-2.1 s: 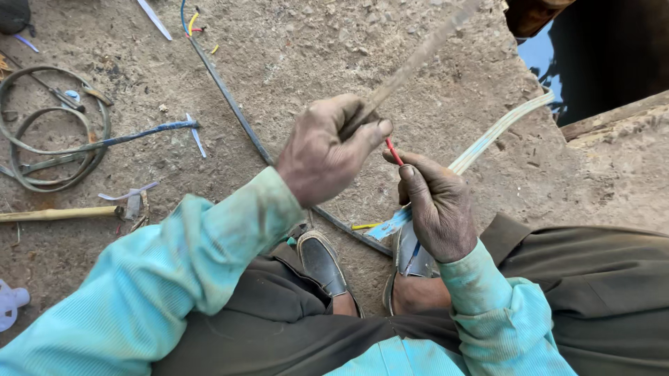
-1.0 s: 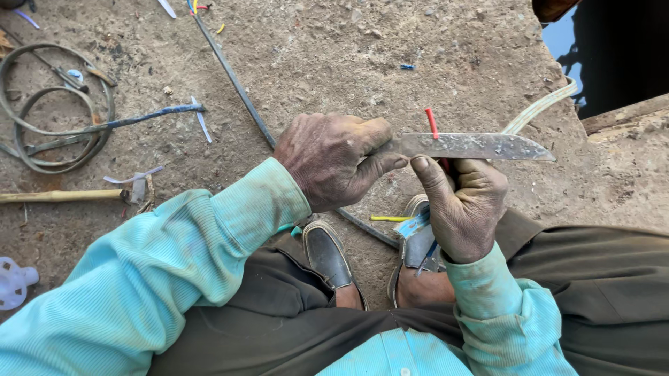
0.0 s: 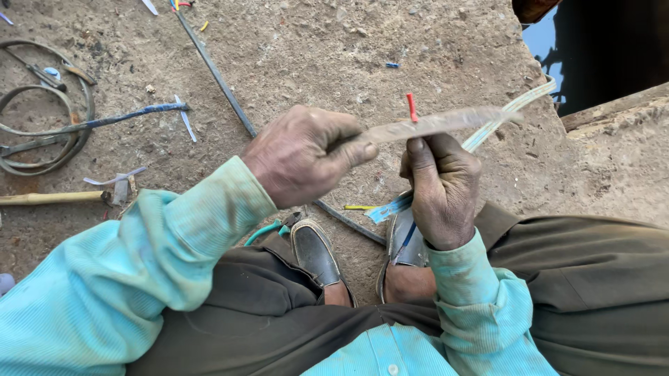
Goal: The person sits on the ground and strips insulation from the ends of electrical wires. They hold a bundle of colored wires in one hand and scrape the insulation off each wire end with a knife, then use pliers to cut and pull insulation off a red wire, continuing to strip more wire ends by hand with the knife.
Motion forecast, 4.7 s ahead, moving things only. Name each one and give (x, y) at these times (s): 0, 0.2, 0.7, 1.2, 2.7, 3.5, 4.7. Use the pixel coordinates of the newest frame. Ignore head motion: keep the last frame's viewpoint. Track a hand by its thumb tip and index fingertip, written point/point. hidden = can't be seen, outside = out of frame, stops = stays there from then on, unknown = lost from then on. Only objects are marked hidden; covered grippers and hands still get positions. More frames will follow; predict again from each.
long steel knife: (418, 127) (433, 126) (451, 126) (472, 127) (429, 119) hidden (423, 42)
flat white cable with red, yellow and blue wires: (473, 142) (474, 143) (479, 137) (513, 108) (490, 131) (502, 132) (484, 131)
left hand: (365, 152)/(352, 159) (386, 149)/(358, 146) (351, 113)/(330, 115) (409, 149)/(385, 142) (390, 140)/(379, 143) outside (384, 113)/(383, 116)
right hand: (415, 139)/(402, 142) (418, 140)/(405, 150) (439, 150)/(423, 139) (446, 145)/(442, 117) (440, 142)/(431, 125) (460, 148)/(450, 122) (439, 151)/(440, 113)

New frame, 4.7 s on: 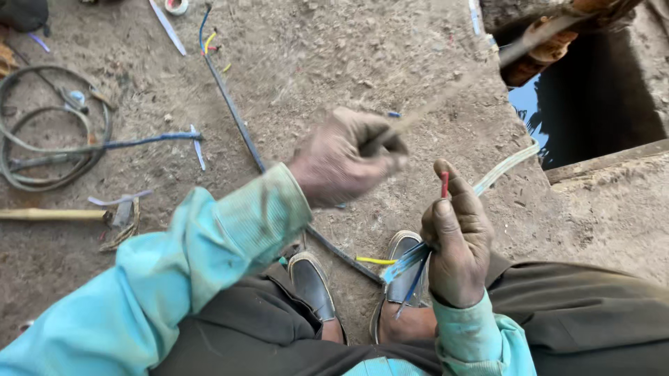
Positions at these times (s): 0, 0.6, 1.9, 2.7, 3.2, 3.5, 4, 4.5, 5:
long steel knife: (429, 108) (466, 113) (461, 119) (461, 102) (436, 166) (440, 188) (439, 192) (445, 179) (435, 169)
flat white cable with red, yellow and blue wires: (481, 187) (486, 198) (481, 210) (477, 195) (479, 203) (483, 207) (488, 211) (484, 213) (479, 214)
left hand: (391, 164)/(389, 166) (439, 175)/(440, 179) (430, 178)/(435, 188) (434, 159)/(430, 172) (400, 212)/(398, 215) (401, 245)/(405, 233) (403, 254)/(411, 237) (420, 228)/(422, 236) (418, 222)/(420, 232)
right hand: (440, 201)/(440, 167) (438, 206)/(434, 188) (438, 214)/(429, 197) (439, 207)/(430, 187) (438, 206)/(433, 184) (441, 206)/(439, 185) (441, 208)/(440, 187) (430, 210)/(429, 189) (430, 209)/(428, 190)

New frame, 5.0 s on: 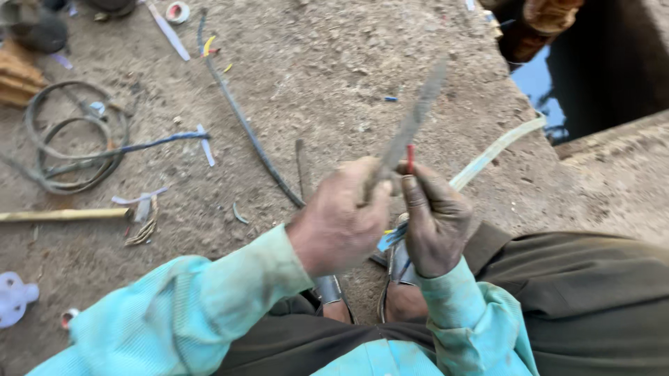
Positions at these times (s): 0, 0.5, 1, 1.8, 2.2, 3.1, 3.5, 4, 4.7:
long steel knife: (402, 138) (413, 152) (412, 149) (413, 143) (456, 77) (463, 80) (461, 67) (458, 65) (395, 144)
flat white cable with red, yellow and blue wires: (458, 182) (468, 178) (465, 183) (466, 179) (474, 170) (457, 163) (458, 157) (455, 160) (448, 176)
left hand: (389, 189)/(394, 200) (397, 202)/(404, 209) (400, 203)/(404, 215) (403, 202)/(412, 213) (406, 154)/(404, 164) (413, 150)/(416, 156) (425, 147)/(438, 152) (416, 144)/(425, 150) (366, 173)/(351, 174)
right hand: (410, 180)/(407, 162) (416, 176)/(414, 162) (414, 178)/(412, 163) (419, 178)/(418, 163) (429, 174)/(419, 167) (424, 181)/(415, 176) (450, 190)/(431, 192) (437, 189)/(420, 189) (390, 178)/(386, 170)

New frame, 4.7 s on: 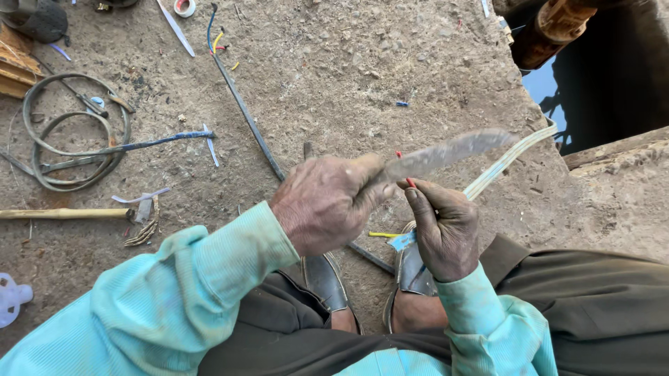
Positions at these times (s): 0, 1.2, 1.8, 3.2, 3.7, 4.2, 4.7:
long steel knife: (423, 160) (422, 183) (348, 105) (430, 198) (400, 212) (386, 217) (380, 156)
flat white cable with red, yellow and blue wires: (471, 191) (474, 197) (489, 180) (471, 191) (469, 190) (479, 183) (485, 180)
left hand: (393, 188)/(375, 188) (388, 204)/(371, 210) (314, 145)/(316, 145) (392, 205)/(367, 243) (369, 216)/(345, 256) (362, 216)/(338, 261) (368, 178)/(364, 203)
right hand: (411, 191)/(407, 182) (411, 191)/(410, 191) (440, 186)/(437, 175) (416, 215)/(413, 213) (396, 230)/(402, 221) (421, 201)/(417, 199) (449, 189)/(432, 189)

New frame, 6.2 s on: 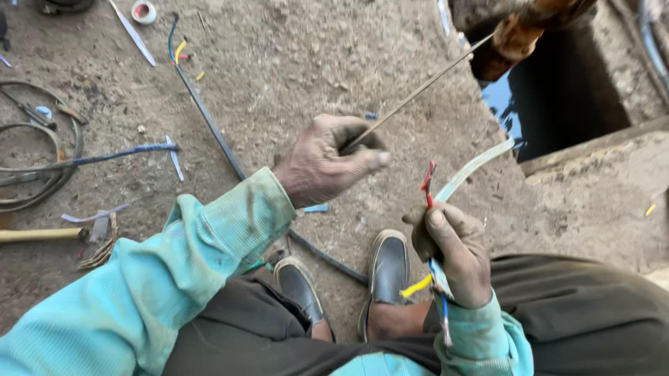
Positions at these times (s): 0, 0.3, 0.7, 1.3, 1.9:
long steel knife: (402, 104) (454, 133) (424, 101) (407, 130) (377, 201)
flat white cable with red, yellow and blue wires: (445, 192) (445, 197) (444, 202) (430, 214) (448, 199)
small piece of red insulation: (430, 172) (428, 172) (398, 142) (354, 124) (354, 124)
left hand: (369, 160)/(364, 162) (420, 190)/(424, 188) (386, 149)/(377, 160) (378, 192)/(377, 192) (370, 243)/(363, 245)
right hand: (435, 213)/(411, 218) (432, 214)/(407, 217) (435, 221)/(410, 225) (392, 226)/(376, 222) (412, 197)/(392, 199)

